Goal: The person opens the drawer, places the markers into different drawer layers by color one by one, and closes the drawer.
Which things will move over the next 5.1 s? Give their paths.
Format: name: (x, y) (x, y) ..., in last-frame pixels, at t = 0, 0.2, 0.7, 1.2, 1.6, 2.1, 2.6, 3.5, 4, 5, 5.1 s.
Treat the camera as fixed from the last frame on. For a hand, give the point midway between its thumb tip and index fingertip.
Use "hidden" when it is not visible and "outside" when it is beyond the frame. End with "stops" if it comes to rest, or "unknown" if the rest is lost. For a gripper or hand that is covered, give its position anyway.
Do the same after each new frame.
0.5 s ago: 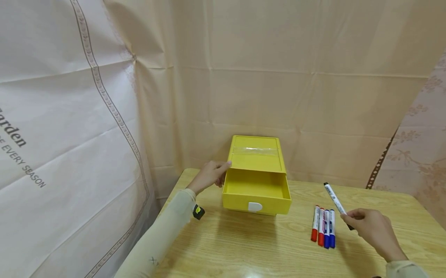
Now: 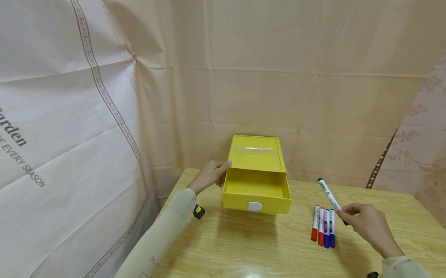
black-capped white marker: (332, 200) (329, 198) (324, 195) (317, 192) (314, 189) (306, 185) (299, 182) (288, 180) (280, 179) (268, 183) (266, 183)
right hand: (337, 211) (334, 209) (329, 206) (322, 204) (319, 201) (312, 198) (308, 196) (296, 191) (289, 189) (278, 192) (277, 192)

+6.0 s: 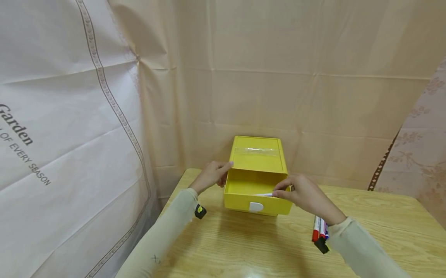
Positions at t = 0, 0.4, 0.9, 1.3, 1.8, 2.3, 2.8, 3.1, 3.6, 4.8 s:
right hand: (274, 194) (277, 192) (287, 189) (295, 197) (296, 208) (288, 215) (282, 218) (279, 219) (271, 214) (260, 209)

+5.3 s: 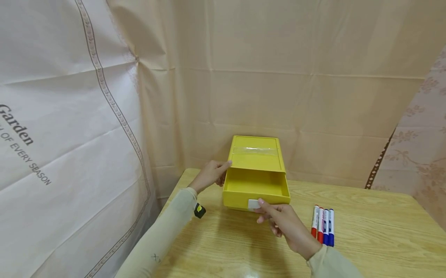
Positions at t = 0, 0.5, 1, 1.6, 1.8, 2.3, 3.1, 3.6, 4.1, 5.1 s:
yellow drawer with white tab: (256, 198) (256, 196) (256, 190) (256, 185) (256, 184) (256, 181) stops
right hand: (257, 206) (257, 204) (257, 196) (257, 190) (257, 189) (257, 186) (257, 181) (257, 182) (260, 189) (256, 201)

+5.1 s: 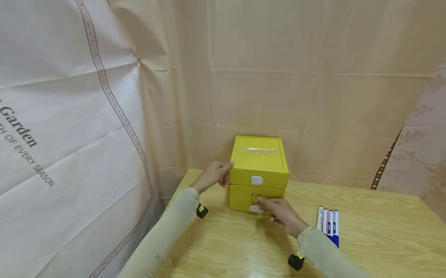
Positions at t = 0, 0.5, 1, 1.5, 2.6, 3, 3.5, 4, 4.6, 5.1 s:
yellow drawer with black loop: (255, 198) (255, 198) (255, 199) (255, 200) (256, 211) (256, 216) stops
right hand: (258, 202) (257, 203) (257, 202) (257, 204) (254, 223) (254, 231) (254, 232) (263, 242) (292, 235) (318, 230)

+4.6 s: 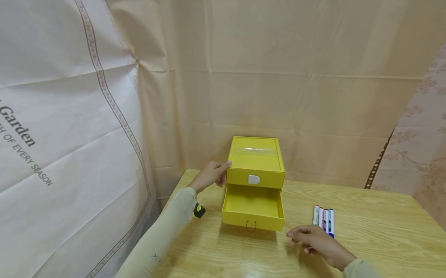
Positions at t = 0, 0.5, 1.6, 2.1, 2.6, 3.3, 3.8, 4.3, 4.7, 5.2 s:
blue-capped white marker: (331, 226) (331, 226) (331, 226) (332, 227) (334, 227) (338, 223) (331, 220) (330, 217) (325, 215) (323, 214)
right hand: (289, 233) (314, 229) (332, 232) (337, 234) (335, 236) (340, 233) (336, 226) (334, 225) (329, 223) (327, 221)

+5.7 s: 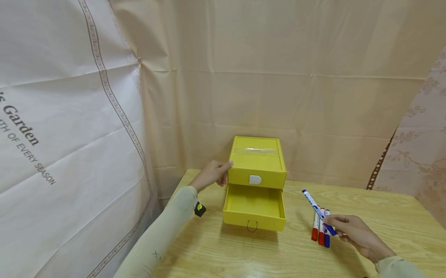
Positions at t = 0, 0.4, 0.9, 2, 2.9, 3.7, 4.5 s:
blue-capped white marker: (319, 212) (317, 212) (311, 210) (302, 208) (285, 204) (277, 203) (266, 205)
right hand: (323, 220) (320, 219) (316, 218) (306, 214) (291, 208) (283, 209) (274, 211)

